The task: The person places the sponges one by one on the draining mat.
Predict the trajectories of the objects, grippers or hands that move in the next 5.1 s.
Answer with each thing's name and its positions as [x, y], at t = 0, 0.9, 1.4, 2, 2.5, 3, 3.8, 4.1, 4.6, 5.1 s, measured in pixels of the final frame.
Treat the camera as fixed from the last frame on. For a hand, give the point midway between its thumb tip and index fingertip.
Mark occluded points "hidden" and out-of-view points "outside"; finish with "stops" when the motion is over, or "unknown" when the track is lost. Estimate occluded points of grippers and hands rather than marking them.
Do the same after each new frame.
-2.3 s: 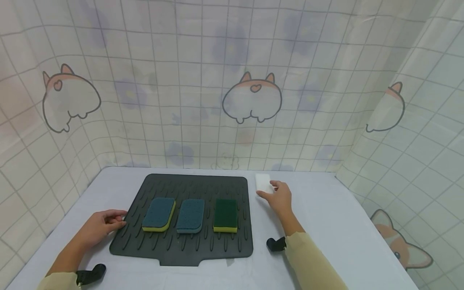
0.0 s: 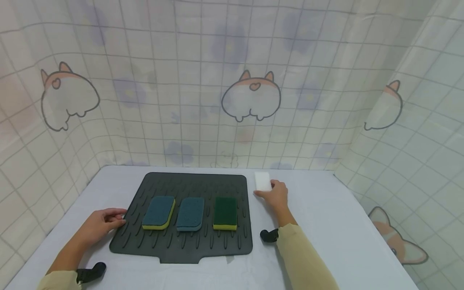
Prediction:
white rectangular sponge: [262, 181] [263, 181] [263, 181] [264, 181] [265, 183] [266, 183] [262, 183] [257, 184] [247, 184] [241, 183]
right hand: [262, 186] [262, 185] [262, 185] [263, 185] [264, 186] [266, 187] [263, 187] [257, 187] [248, 186] [243, 184]

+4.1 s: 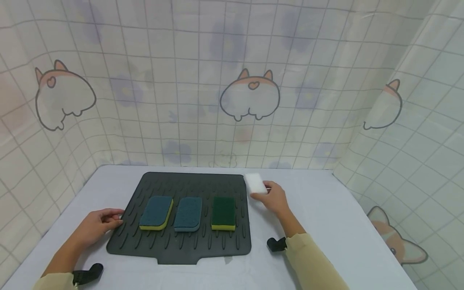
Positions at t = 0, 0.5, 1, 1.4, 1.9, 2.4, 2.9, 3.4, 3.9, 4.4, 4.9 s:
white rectangular sponge: [256, 184] [246, 183] [240, 183] [236, 183] [235, 183] [234, 184] [234, 184] [230, 186] stops
right hand: [256, 187] [247, 185] [242, 184] [238, 184] [236, 185] [235, 185] [234, 187] stops

